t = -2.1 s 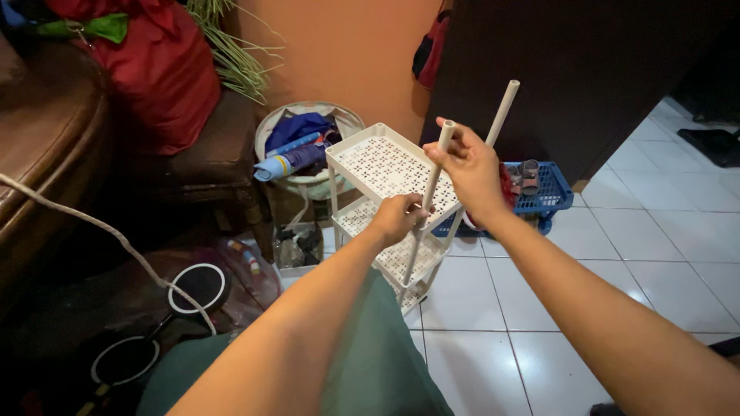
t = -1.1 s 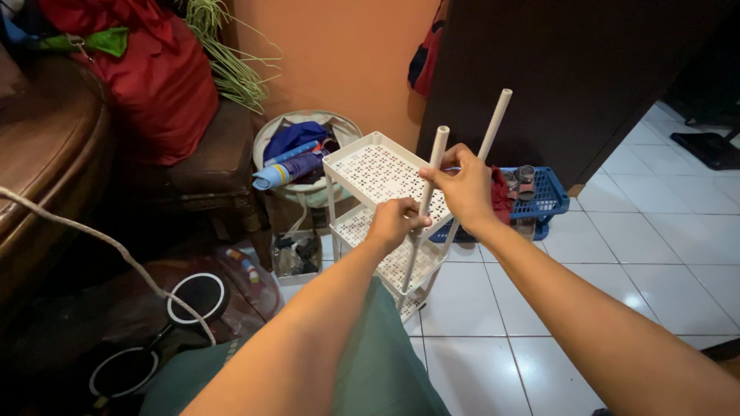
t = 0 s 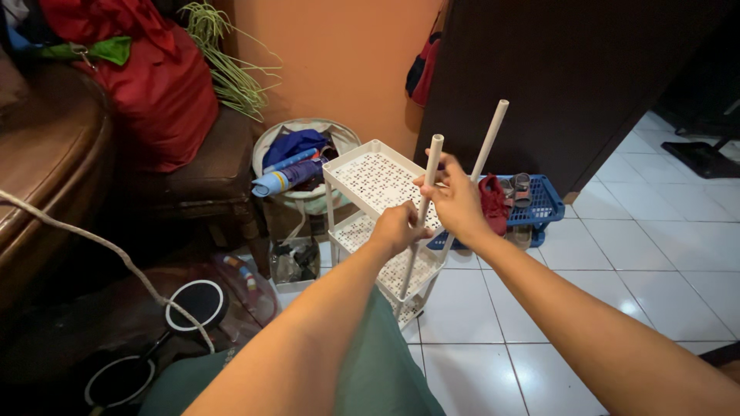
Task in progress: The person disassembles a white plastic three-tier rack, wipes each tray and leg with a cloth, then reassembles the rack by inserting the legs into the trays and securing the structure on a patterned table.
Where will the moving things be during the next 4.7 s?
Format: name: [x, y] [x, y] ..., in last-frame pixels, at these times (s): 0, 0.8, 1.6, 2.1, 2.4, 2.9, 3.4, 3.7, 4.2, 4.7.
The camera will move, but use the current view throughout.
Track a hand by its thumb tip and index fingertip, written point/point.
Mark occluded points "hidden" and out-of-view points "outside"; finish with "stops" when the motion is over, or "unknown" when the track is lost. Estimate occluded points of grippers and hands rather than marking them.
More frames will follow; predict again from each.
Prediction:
white plastic leg tube: [429, 183] [426, 186] [420, 158] [265, 99] outside outside outside outside outside outside
left hand: [430, 236]/[417, 224] [427, 239]/[409, 225] [438, 216]/[414, 213] [276, 155]/[269, 162] outside outside outside outside outside outside
right hand: [423, 187]/[431, 156] [419, 189]/[417, 173] [419, 159]/[418, 126] [276, 122]/[269, 121] outside outside outside outside outside outside

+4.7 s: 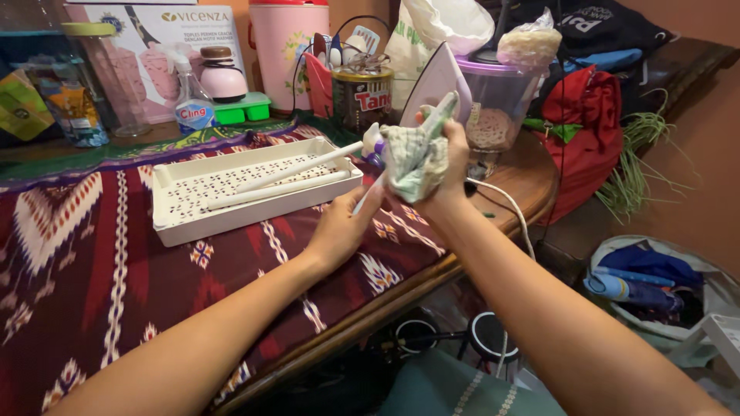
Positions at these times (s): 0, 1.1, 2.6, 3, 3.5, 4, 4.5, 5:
white three-tier plastic rack: [719, 341] [719, 341] [719, 341] [719, 341] [719, 341] [719, 341] outside outside
white plastic leg tube: [405, 156] [370, 132] [337, 170] [270, 181] [265, 197] stops
pale green checked cloth: [414, 159] [368, 174] [413, 186] [400, 189] [372, 203] stops
left hand: [379, 191]/[382, 199] [363, 191]/[373, 181] [322, 166]/[311, 161] [256, 163]/[247, 166] [325, 173]/[316, 154] [657, 301]/[659, 275] outside outside
right hand: [448, 117]/[425, 115] [383, 111]/[375, 121] [382, 186]/[394, 168] [413, 121]/[393, 144] [430, 146]/[419, 146] [733, 214]/[716, 213] outside outside

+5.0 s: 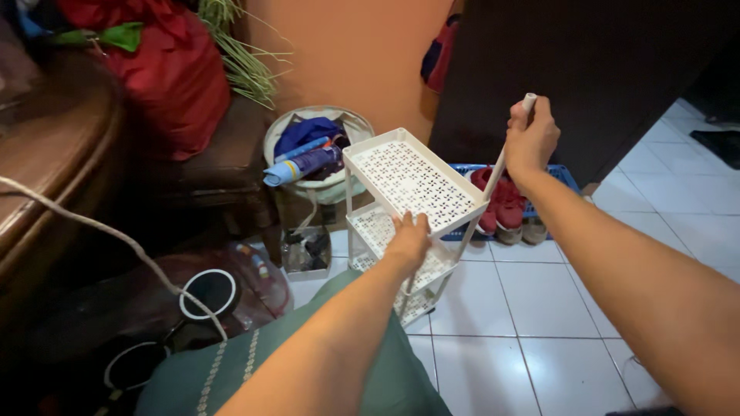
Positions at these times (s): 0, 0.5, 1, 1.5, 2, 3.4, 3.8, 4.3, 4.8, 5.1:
white three-tier plastic rack: [410, 225] [403, 212] [375, 209] [378, 212] [375, 211] [112, 319] stops
white plastic leg tube: [506, 150] [457, 157] [386, 167] [386, 166] [382, 166] outside outside outside outside outside
left hand: [425, 244]/[425, 226] [372, 208]/[373, 184] [385, 224]/[377, 220] [387, 225]/[380, 217] [388, 217]/[383, 214] outside outside outside outside outside
right hand: [520, 103]/[521, 111] [447, 116]/[465, 121] [370, 106]/[380, 120] [370, 122]/[394, 122] [378, 124]/[378, 112] outside outside outside outside outside

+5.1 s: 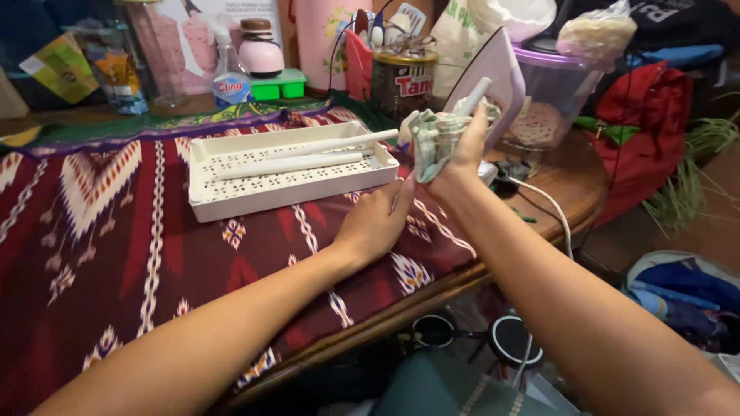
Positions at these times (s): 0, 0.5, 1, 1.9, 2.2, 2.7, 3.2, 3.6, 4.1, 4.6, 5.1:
white plastic leg tube: [449, 131] [431, 118] [375, 106] [314, 136] [315, 138] [267, 140] [279, 153] [269, 159] hidden hidden hidden
white plastic leg tube: [330, 144] [330, 144] [330, 144] [330, 144] [330, 144] [330, 144] [330, 144] [328, 144] [311, 164] hidden hidden
pale green checked cloth: [439, 139] [403, 155] [370, 165] [379, 179] [406, 166] [420, 179] [406, 196] stops
left hand: [410, 184]/[404, 204] [397, 179]/[402, 190] [359, 168]/[385, 180] [293, 110]/[302, 114] [307, 128]/[310, 130] [267, 132]/[179, 127] [305, 128]/[262, 121] [297, 155]/[287, 138] [291, 144]/[272, 143] [321, 155]/[301, 171] [384, 154]/[376, 145]
right hand: [481, 101]/[443, 115] [423, 107]/[414, 114] [372, 143]/[379, 129] [368, 135]/[362, 146] [435, 134]/[407, 143] [415, 142]/[431, 140] [404, 200]/[421, 160] [392, 156]/[391, 133] [344, 162]/[331, 152] [332, 162]/[332, 145] [415, 162]/[412, 130]

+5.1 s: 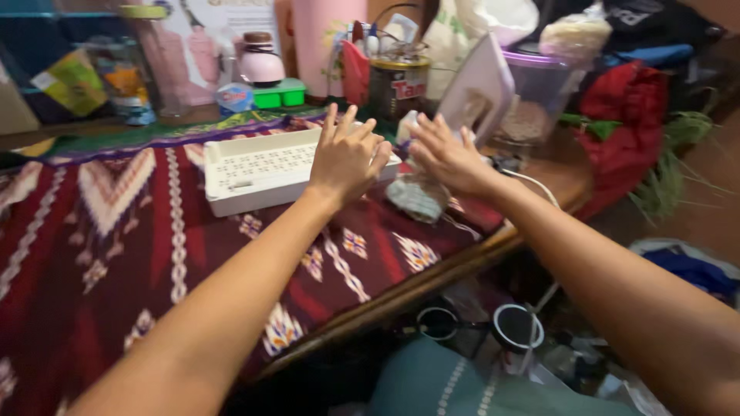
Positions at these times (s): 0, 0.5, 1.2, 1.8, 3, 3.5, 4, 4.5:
left hand: [387, 146]/[379, 139] [684, 228]/[672, 219] outside outside outside outside [386, 9]/[427, 41] [90, 75]/[209, 144]
right hand: [415, 153]/[410, 124] [650, 210]/[662, 183] outside outside outside outside unknown

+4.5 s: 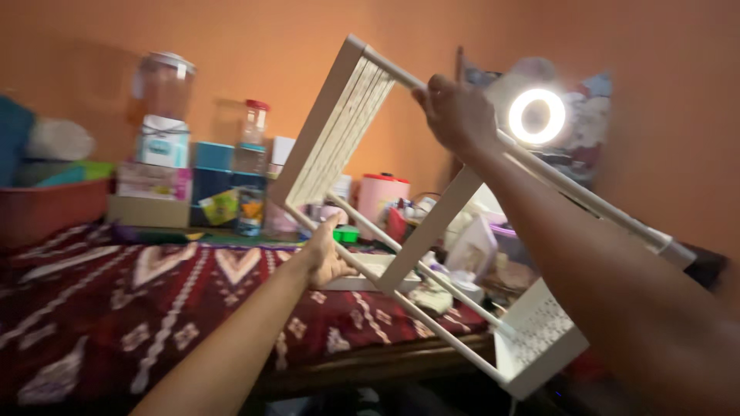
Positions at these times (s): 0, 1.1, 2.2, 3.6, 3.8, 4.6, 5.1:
white three-tier plastic rack: [445, 220] [370, 227] [228, 201] [212, 203] [211, 202] [220, 201] [221, 198]
left hand: [337, 209]/[355, 244] [340, 254]/[349, 241] [228, 229]/[223, 208] [231, 208]/[218, 201] [230, 209]/[212, 199] [240, 216]/[229, 211] [235, 214]/[227, 207]
right hand: [415, 90]/[432, 86] [309, 165]/[299, 148] [256, 160]/[258, 127] [252, 292]/[244, 273] [244, 293]/[241, 255] [239, 294]/[235, 265] [239, 288]/[227, 260]

